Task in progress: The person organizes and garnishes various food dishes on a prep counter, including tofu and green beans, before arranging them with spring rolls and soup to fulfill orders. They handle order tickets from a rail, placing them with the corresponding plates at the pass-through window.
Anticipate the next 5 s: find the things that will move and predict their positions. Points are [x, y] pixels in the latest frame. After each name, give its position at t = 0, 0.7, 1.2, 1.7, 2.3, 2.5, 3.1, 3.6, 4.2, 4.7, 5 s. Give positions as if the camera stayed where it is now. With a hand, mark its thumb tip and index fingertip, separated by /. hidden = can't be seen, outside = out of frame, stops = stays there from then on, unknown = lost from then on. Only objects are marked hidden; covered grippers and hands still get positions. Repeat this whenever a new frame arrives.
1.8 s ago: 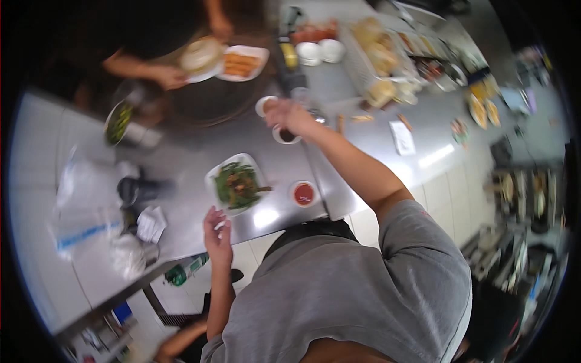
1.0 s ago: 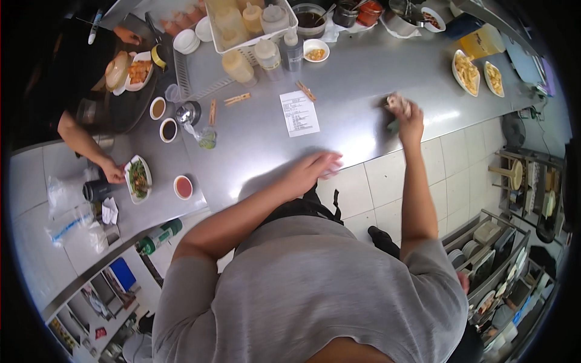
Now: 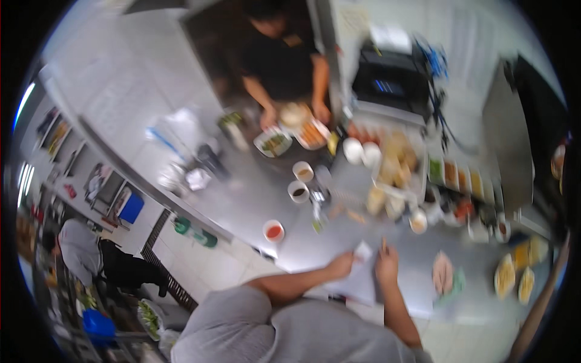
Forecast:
white order ticket: [362, 254] outside outside hidden hidden hidden hidden hidden hidden hidden hidden
white order ticket: hidden hidden hidden hidden outside [299, 149] [348, 249] stops
wooden clothespin: [384, 245] [348, 217] [363, 236] [363, 231] [375, 236] [380, 239] [375, 259] [349, 266] [340, 259] [347, 260] [342, 260]
left hand: [349, 263]/[360, 257] [145, 1]/outside outside outside outside [280, 149]/[294, 143] [334, 260]/[347, 245] stops
right hand: [382, 254]/[382, 249] [349, 228]/[354, 216] [343, 243]/[351, 234] [336, 248]/[344, 240] [372, 252]/[379, 246] [376, 250]/[383, 242] [369, 266]/[374, 257] [348, 269]/[353, 267] [343, 266]/[347, 265] stops

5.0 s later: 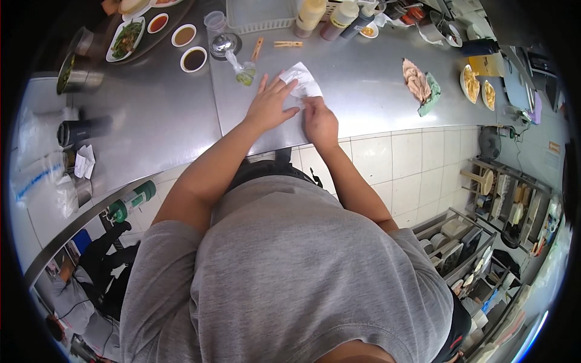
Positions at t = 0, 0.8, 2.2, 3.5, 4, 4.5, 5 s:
pink cloth: [416, 80] [409, 71] [350, 93] [358, 108] stops
green cloth: [431, 93] hidden [375, 96] stops
wooden clothespin: [306, 102] [320, 59] stops
large white bowl of fried strips: [470, 83] [470, 83] [470, 83] [470, 83] [470, 83] [470, 83] [455, 88]
right hand: [309, 105]/[310, 101] [412, 73]/[425, 70] [349, 104]/[359, 92] [407, 100]/[424, 93] [458, 110]/[465, 109] [466, 110]/[464, 108] [454, 102]/[448, 92]

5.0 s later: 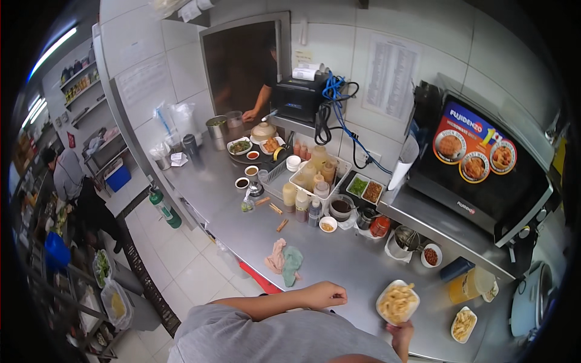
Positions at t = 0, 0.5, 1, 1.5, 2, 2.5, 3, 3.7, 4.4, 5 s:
large white bowl of fried strips: [398, 302] [284, 245] [250, 223] stops
printed paper ticket: [304, 74] [304, 74] [304, 74] [304, 74] [304, 74] [260, 64] outside outside hidden hidden
printed ticket with bold text: hidden hidden hidden hidden hidden hidden [272, 61] [272, 61] [198, 132] [209, 189]
left hand: [345, 304]/[344, 302] [264, 266]/[268, 266] [209, 241]/[213, 242] [214, 233]/[218, 234] [222, 229]/[226, 230] [216, 169]/[223, 158] [224, 149]/[234, 136] [203, 184]/[209, 177] [198, 169]/[215, 157] [184, 194]/[207, 162]
right hand: [399, 322]/[400, 313] [300, 269]/[302, 262] [264, 244]/[269, 240] [291, 261]/[294, 254] [317, 131]/[327, 123] [265, 60]/[270, 42] outside [306, 46]/[313, 36] [216, 138]/[216, 122] [220, 188]/[222, 173]

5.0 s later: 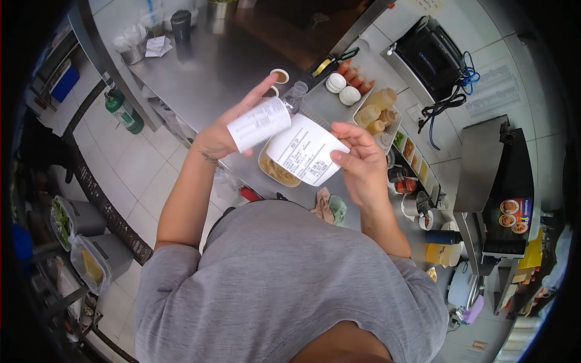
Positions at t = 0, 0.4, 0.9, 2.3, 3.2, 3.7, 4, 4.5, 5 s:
printed ticket with bold text: [307, 150] [312, 150] [237, 113] [215, 27] [172, 18] [169, 21] [165, 23] [186, 28] [227, 46]
curled printed ticket: [260, 123] [277, 120] [250, 87] [244, 32] [197, 17] [194, 20] [190, 23] [210, 32] [251, 54]
left hand: [254, 158]/[275, 78] [285, 130]/[264, 70] [222, 110]/[226, 69] [222, 39]/[225, 32] [180, 25]/[183, 20] [176, 29]/[180, 24] [173, 30]/[176, 25] [191, 36]/[196, 30] [231, 56]/[236, 46]
right hand: [333, 155]/[335, 125] [322, 149]/[316, 133] [247, 105]/[253, 92] unknown

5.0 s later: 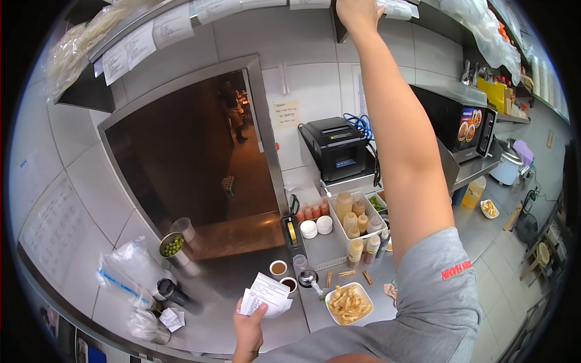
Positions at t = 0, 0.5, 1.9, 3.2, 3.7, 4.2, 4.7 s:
printed ticket with bold text: [259, 304] [251, 253] [318, 78] [326, 228] outside hidden hidden
curled printed ticket: [271, 290] [271, 230] [340, 29] hidden hidden hidden hidden
left hand: [264, 304]/[254, 294] [263, 254]/[241, 236] [328, 111]/[297, 63] [332, 258]/[327, 221] [383, 357]/[396, 336] outside unknown
right hand: outside [374, 8]/[393, 1] [356, 41]/[347, 28] [368, 179]/[360, 161] outside unknown

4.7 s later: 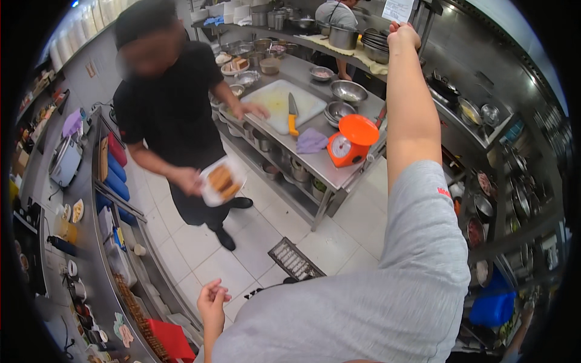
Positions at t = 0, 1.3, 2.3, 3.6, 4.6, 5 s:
white plate of fried tofu: hidden [99, 301] [99, 301] [107, 332] [107, 330] [102, 307]
left hand: [220, 289]/[217, 281] [190, 352]/[198, 356] outside outside outside outside
right hand: [402, 24]/[405, 23] [286, 280]/[286, 277] [106, 286]/[107, 286] [107, 315]/[108, 319] [107, 315]/[109, 317] [106, 294]/[108, 297]

